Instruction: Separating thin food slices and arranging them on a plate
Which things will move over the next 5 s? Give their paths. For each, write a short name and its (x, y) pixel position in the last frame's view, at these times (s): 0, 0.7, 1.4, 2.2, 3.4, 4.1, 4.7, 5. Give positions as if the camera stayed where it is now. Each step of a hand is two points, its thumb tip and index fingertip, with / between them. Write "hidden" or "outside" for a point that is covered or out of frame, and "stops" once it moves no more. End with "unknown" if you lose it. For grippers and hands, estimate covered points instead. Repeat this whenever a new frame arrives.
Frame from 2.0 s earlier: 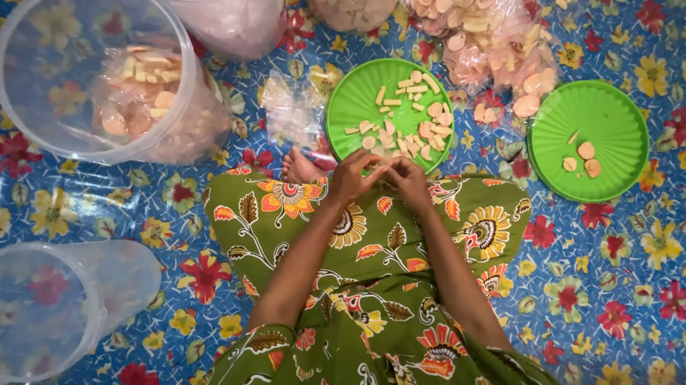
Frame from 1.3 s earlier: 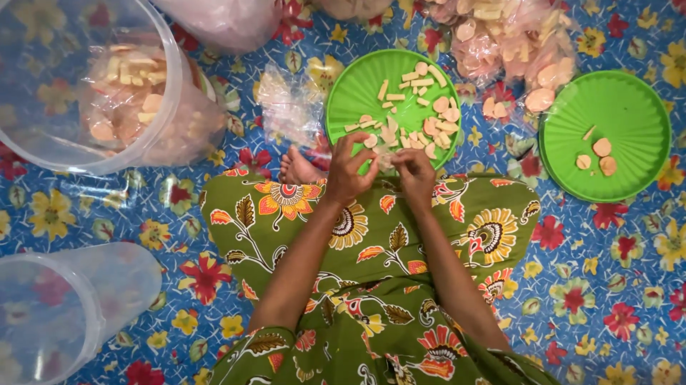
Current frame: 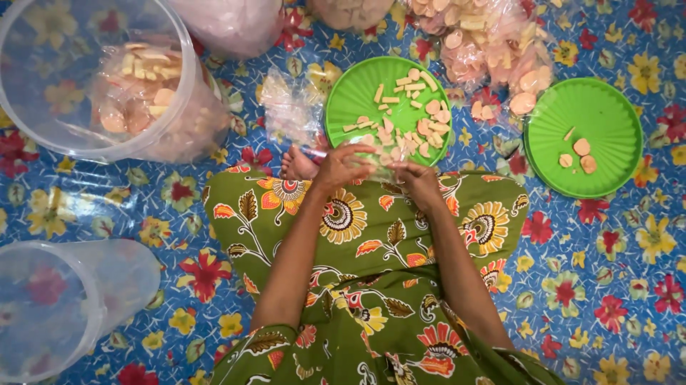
small clear plastic bag: (383, 160) (388, 163) (374, 139) (383, 153) stops
bunch of pale yellow food sticks: hidden hidden hidden (396, 152) (383, 156) (378, 153) (377, 149) hidden
left hand: (372, 173)/(372, 148) (376, 176)/(377, 160) (368, 146)/(365, 138) (373, 153)/(370, 143) (373, 163)/(374, 151) (374, 156)/(375, 141) (372, 147)/(373, 137) (378, 157)/(378, 140)
right hand: (398, 176)/(391, 168) (389, 178)/(381, 170) (438, 136)/(440, 126) (399, 157)/(402, 146) (394, 158)/(394, 156) (391, 150)/(390, 148) (383, 156)/(395, 143) (383, 158)/(392, 147)

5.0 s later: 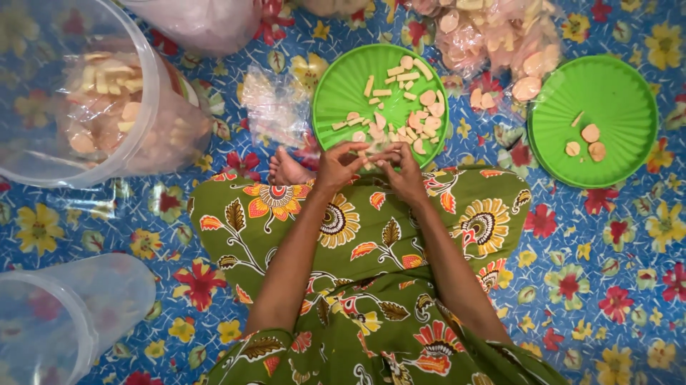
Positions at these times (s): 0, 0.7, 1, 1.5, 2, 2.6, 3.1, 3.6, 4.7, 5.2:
small clear plastic bag: (372, 155) (364, 146) (365, 147) (369, 153) (368, 150) (361, 137) (362, 145) (362, 157) (364, 150) (358, 139)
bunch of pale yellow food sticks: hidden hidden (412, 141) (373, 152) (368, 151) hidden hidden hidden hidden hidden
bunch of pale yellow food sticks: hidden hidden hidden hidden hidden hidden (388, 144) (373, 156) hidden hidden
left hand: (369, 162)/(369, 145) (352, 157)/(347, 138) (357, 158)/(353, 140) (361, 160)/(358, 142) (368, 160)/(365, 139) (353, 151)/(340, 122) (356, 158)/(344, 129) (364, 170)/(357, 139) (363, 159)/(355, 128) (359, 148)/(349, 120)
right hand: (375, 164)/(385, 151) (422, 142)/(423, 134) (409, 149)/(412, 134) (383, 158)/(383, 149) (378, 156)/(382, 150) (404, 146)/(408, 140) (390, 151)/(392, 141) (382, 161)/(378, 156) (371, 160)/(369, 152) (417, 87)/(409, 76)

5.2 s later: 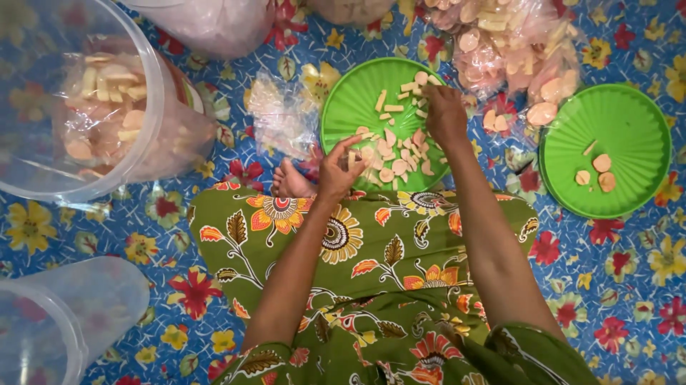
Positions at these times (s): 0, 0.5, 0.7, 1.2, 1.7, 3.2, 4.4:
small clear plastic bag: (368, 156) (367, 154) (369, 159) (369, 167) (368, 176) (375, 165) (373, 188)
bunch of long yellow food sticks: (420, 94) (402, 134) (388, 162) (380, 179) (376, 186) hidden hidden
left hand: (368, 166)/(359, 137) (366, 165)/(357, 138) (367, 166)/(358, 138) (369, 177)/(360, 150) (373, 182)/(365, 153) (372, 177)/(354, 135) (371, 192)/(372, 165)
right hand: (430, 103)/(423, 92) (406, 149)/(407, 135) (394, 174)/(395, 164) (386, 186)/(387, 174) (380, 192)/(381, 179) (382, 170)/(393, 163) (379, 189)/(397, 169)

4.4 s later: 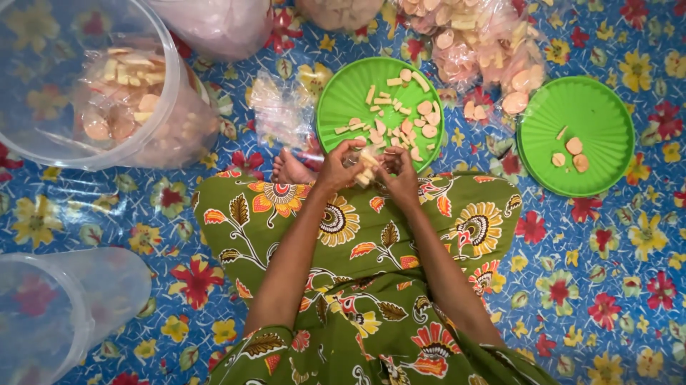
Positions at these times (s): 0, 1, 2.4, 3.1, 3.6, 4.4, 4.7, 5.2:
small clear plastic bag: (367, 167) (366, 153) (364, 157) (358, 148) (363, 153) (370, 177) (372, 196) (385, 205)
left hand: (365, 169)/(365, 144) (365, 149)/(363, 138) (364, 158)/(357, 143) (357, 146)/(347, 133) (363, 152)/(357, 136) (375, 175)/(369, 160) (375, 194)/(371, 180) (385, 186)/(381, 178)
right hand: (372, 169)/(388, 150) (377, 156)/(388, 138) (383, 158)/(382, 152) (380, 147)/(382, 140) (376, 151)/(377, 144) (384, 172)/(384, 167) (381, 199)/(388, 177) (403, 202)/(417, 185)

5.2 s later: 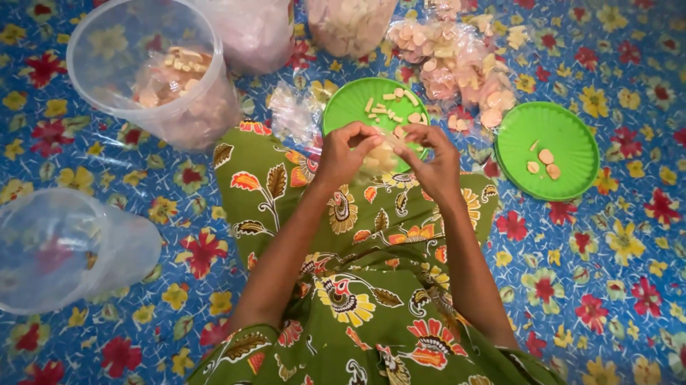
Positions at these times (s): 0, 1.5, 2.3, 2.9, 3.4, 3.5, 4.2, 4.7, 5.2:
small clear plastic bag: (381, 155) (377, 127) (400, 80) hidden hidden hidden hidden hidden hidden
small clear plastic bag: hidden hidden hidden hidden hidden hidden (347, 126) (361, 139) (369, 158)
left hand: (381, 140)/(378, 136) (379, 112)/(374, 112) (327, 77)/(326, 69) (289, 83)/(286, 74) (299, 128)/(287, 111) (296, 125)/(286, 110) (334, 112)/(333, 111) (339, 120)/(342, 121) (309, 101)/(298, 82)
right hand: (395, 150)/(405, 134) (394, 127)/(399, 130) (423, 80)/(422, 80) (388, 110)/(389, 105) (382, 150)/(381, 144) (380, 151)/(380, 145) (384, 148)/(381, 143) (389, 145)/(387, 143) (393, 143)/(392, 144)

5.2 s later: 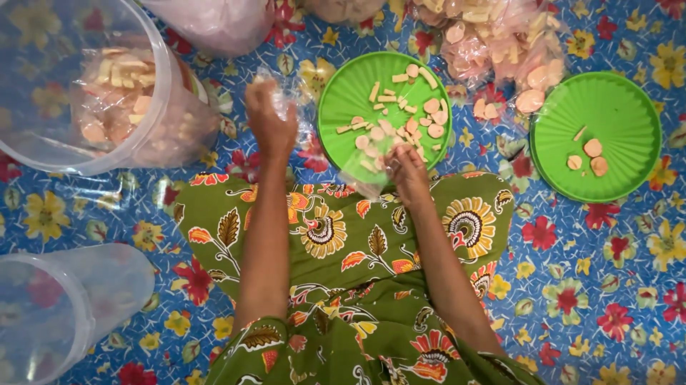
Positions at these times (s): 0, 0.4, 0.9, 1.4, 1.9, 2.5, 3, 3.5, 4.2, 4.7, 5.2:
small clear plastic bag: (371, 169) (368, 182) (361, 139) (357, 145) (368, 162) (369, 155) (370, 161) (364, 163) (368, 146) (347, 112) (349, 102)
left hand: (292, 103)/(274, 82) (360, 157)/(363, 152) (339, 124)/(338, 119) (330, 134)/(327, 127) (368, 167)/(361, 166) (366, 159)/(360, 157) (368, 154)/(362, 154) (354, 155)/(360, 141) (353, 147)/(351, 136) (343, 121)/(337, 112) (341, 110)/(336, 101)
right hand: (400, 149)/(399, 150) (377, 158)/(374, 151) (386, 159)/(386, 155) (383, 164)/(384, 165) (368, 171)/(371, 171) (377, 162)/(379, 163) (376, 168)/(368, 160) (382, 170)/(376, 161) (395, 160)/(394, 149) (416, 131)/(415, 123) (404, 87)/(408, 67)

